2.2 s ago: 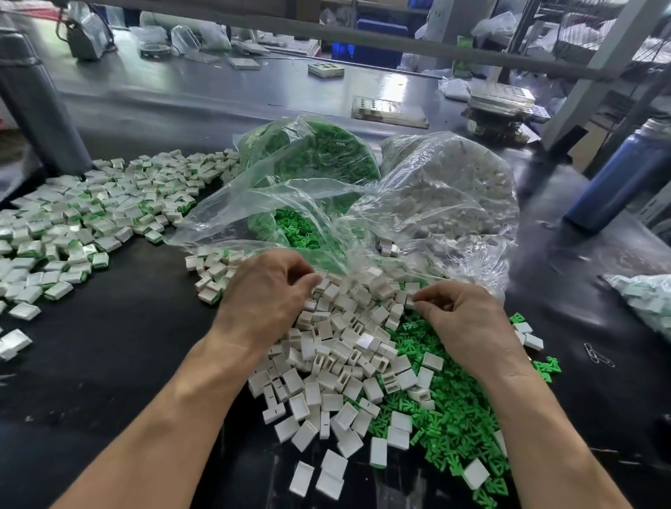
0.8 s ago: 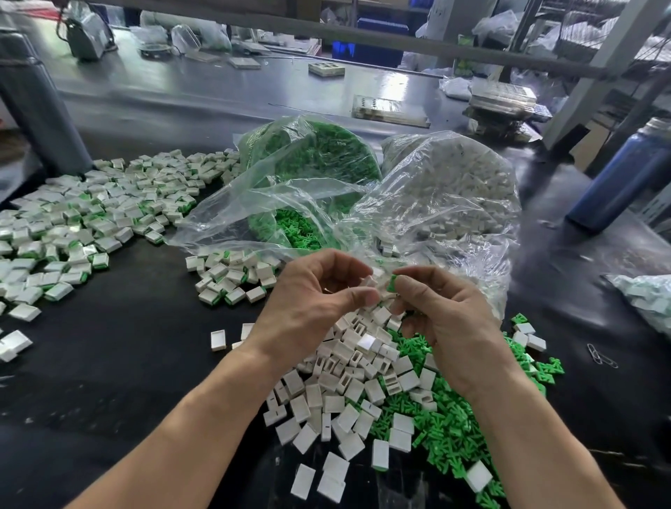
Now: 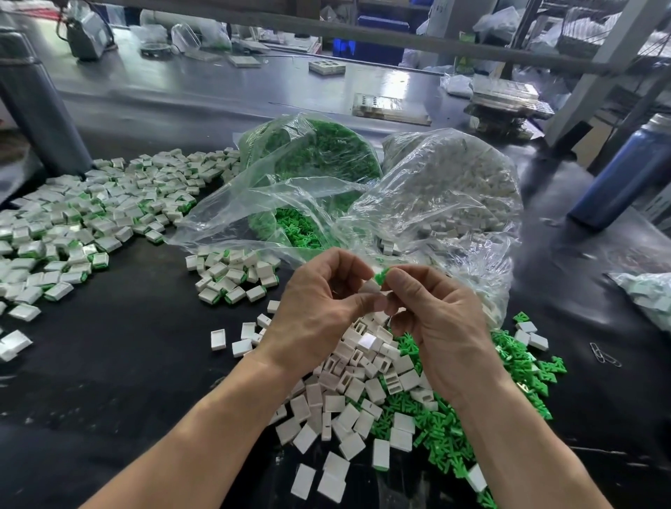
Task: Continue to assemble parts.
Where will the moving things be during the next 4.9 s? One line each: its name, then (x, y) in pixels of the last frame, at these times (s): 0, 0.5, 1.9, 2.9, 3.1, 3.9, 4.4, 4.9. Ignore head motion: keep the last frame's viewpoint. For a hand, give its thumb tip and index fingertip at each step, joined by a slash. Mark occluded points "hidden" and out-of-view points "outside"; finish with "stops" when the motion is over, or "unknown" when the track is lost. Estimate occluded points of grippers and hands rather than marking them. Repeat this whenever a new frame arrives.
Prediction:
white plastic housing: (370, 287) (372, 285) (368, 299) (384, 283) (398, 287) (409, 285) (405, 285) (374, 268)
green plastic clip: (382, 277) (382, 277) (374, 298) (398, 283) (408, 288) hidden hidden (382, 268)
left hand: (392, 303)/(371, 276) (393, 301)/(375, 282) (357, 300)/(369, 295) (390, 290)/(391, 281) (403, 294)/(403, 284) (415, 295)/(412, 285) (411, 293)/(410, 284) (381, 280)/(376, 270)
right hand: (392, 276)/(384, 276) (391, 279)/(383, 281) (373, 306)/(376, 305) (421, 251)/(372, 291) (410, 254)/(376, 298) (422, 257)/(377, 259) (421, 252)/(373, 256) (389, 276)/(383, 265)

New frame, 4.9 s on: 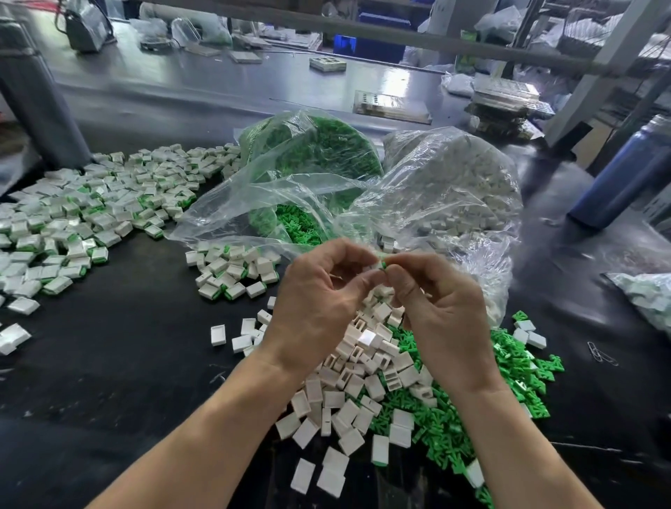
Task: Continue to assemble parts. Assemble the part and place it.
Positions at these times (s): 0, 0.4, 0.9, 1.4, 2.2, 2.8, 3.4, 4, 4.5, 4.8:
left hand: (382, 277)/(378, 267) (379, 280)/(377, 266) (265, 255)/(264, 253) (266, 246)/(255, 252) (340, 291)/(341, 276) (337, 283)/(336, 276) (342, 279)/(338, 273) (341, 278)/(337, 272) (342, 278)/(338, 270) (357, 280)/(360, 261)
right hand: (390, 273)/(385, 262) (390, 275)/(386, 270) (404, 283)/(402, 290) (413, 291)/(413, 297) (407, 314)/(409, 310) (409, 311)/(411, 314) (388, 322)/(399, 324) (388, 320)/(395, 320) (392, 313)/(390, 308) (409, 282)/(398, 274)

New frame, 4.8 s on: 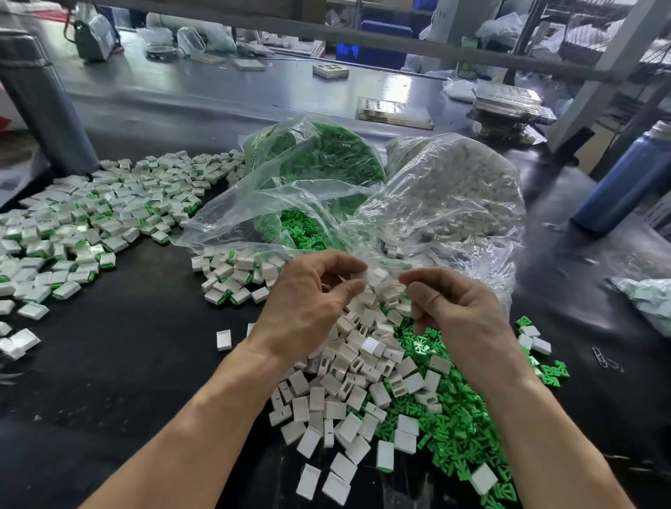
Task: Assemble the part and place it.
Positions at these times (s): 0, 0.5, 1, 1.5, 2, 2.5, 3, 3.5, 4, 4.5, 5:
white plastic housing: (359, 277) (380, 277) (379, 269) (379, 273) (381, 287) (377, 280) (378, 294) (378, 294) (380, 283) (377, 289) (387, 281)
green plastic clip: hidden (407, 273) (397, 272) (395, 273) (392, 285) (391, 281) (386, 295) (388, 290) (389, 284) (385, 290) (399, 281)
left hand: (361, 286)/(365, 267) (377, 289)/(380, 269) (375, 274)/(373, 259) (380, 281)/(374, 263) (385, 298)/(390, 279) (379, 288)/(381, 279) (367, 300)/(382, 292) (366, 297)/(381, 292) (373, 292)/(383, 283) (366, 294)/(379, 288) (387, 288)/(392, 279)
right hand: (413, 288)/(402, 280) (409, 284)/(398, 260) (400, 286)/(398, 268) (400, 287)/(398, 273) (397, 289)/(391, 274) (392, 295)/(388, 281) (386, 304)/(384, 292) (385, 303)/(381, 297) (392, 291)/(391, 282) (386, 299)/(384, 289) (423, 258)/(384, 292)

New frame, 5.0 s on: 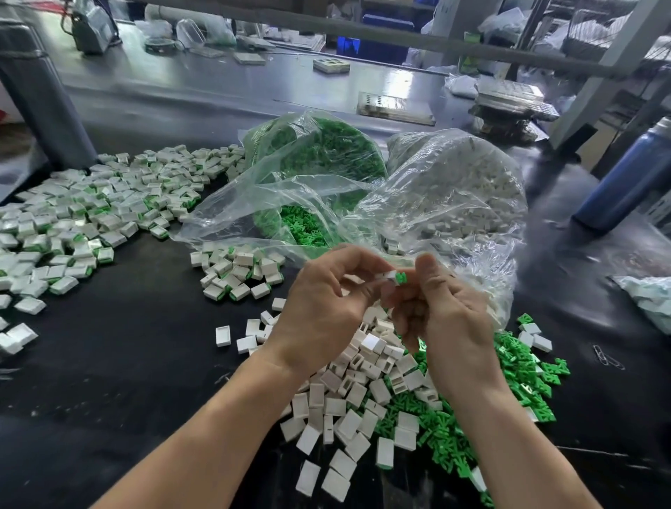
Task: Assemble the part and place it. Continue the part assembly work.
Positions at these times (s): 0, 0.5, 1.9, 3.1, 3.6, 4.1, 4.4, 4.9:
white plastic housing: (388, 277) (410, 294) (378, 269) hidden hidden hidden hidden hidden
green plastic clip: (401, 277) (422, 294) (386, 269) hidden hidden hidden hidden hidden
left hand: (388, 284)/(393, 275) (417, 306)/(417, 293) (383, 282)/(381, 271) (279, 259)/(279, 259) (259, 257)/(256, 260) (329, 290)/(321, 286) (334, 292)/(323, 294) (333, 293)/(325, 288)
right hand: (425, 254)/(385, 288) (420, 260)/(386, 277) (401, 271)/(391, 266) (397, 282)/(395, 287) (402, 286)/(404, 295) (402, 309)/(409, 314) (393, 323)/(403, 328) (388, 324)/(391, 320)

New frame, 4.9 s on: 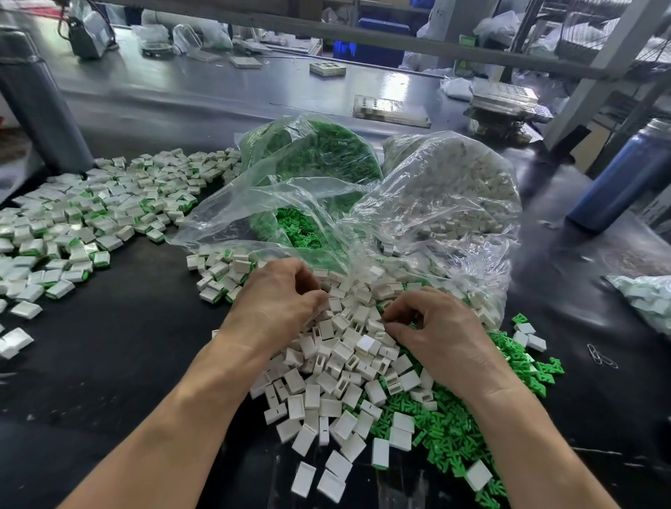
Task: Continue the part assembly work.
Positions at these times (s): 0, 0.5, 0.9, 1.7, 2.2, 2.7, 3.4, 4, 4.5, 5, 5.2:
white plastic housing: hidden hidden hidden (369, 279) (370, 283) (371, 295) (372, 280) (371, 295) (373, 291) (387, 285) (402, 291)
green plastic clip: hidden hidden (401, 289) (383, 278) (379, 285) (379, 296) hidden hidden hidden (399, 285) (413, 291)
left hand: (328, 295)/(321, 290) (329, 305)/(322, 290) (329, 300)/(323, 290) (366, 286)/(362, 277) (369, 289)/(363, 277) (367, 295)/(366, 284) (383, 292)/(378, 272) (367, 300)/(382, 285) (373, 297)/(385, 282) (389, 291)/(390, 280) (403, 299)/(402, 291)
right hand: (383, 325)/(386, 321) (391, 306)/(397, 307) (395, 295)/(396, 279) (388, 292)/(384, 272) (383, 292)/(376, 276) (381, 302)/(380, 278) (391, 278)/(378, 292) (382, 293)/(378, 306) (388, 287)/(378, 301) (420, 255)/(378, 298) (414, 257)/(374, 291)

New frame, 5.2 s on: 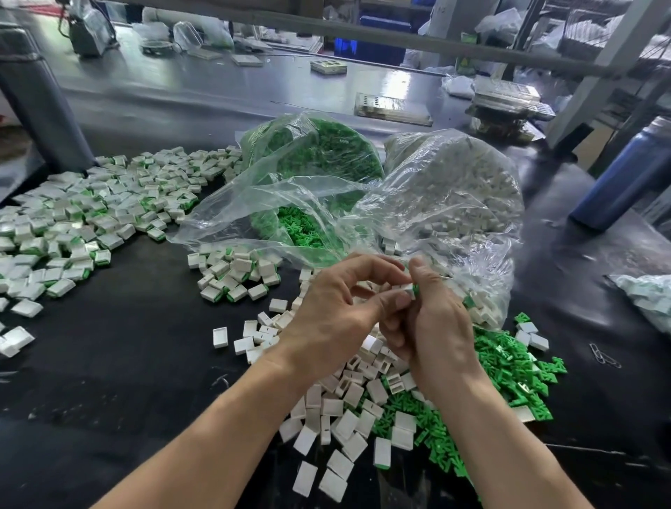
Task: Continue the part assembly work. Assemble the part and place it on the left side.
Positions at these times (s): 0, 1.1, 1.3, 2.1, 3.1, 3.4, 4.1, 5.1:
white plastic housing: (405, 290) (409, 285) (409, 284) (374, 272) hidden hidden hidden hidden
green plastic clip: (415, 290) hidden hidden (384, 271) hidden hidden hidden hidden
left hand: (405, 298)/(405, 290) (408, 293)/(412, 284) (408, 293)/(411, 285) (383, 283)/(379, 272) (239, 255)/(237, 248) (237, 261)/(229, 252) (319, 280)/(322, 255) (344, 271)/(347, 252)
right hand: (416, 255)/(376, 290) (419, 260)/(380, 265) (422, 259)/(378, 265) (390, 275)/(385, 270) (411, 284)/(409, 288) (420, 289)/(424, 300) (396, 326)/(408, 324) (398, 318)/(403, 313)

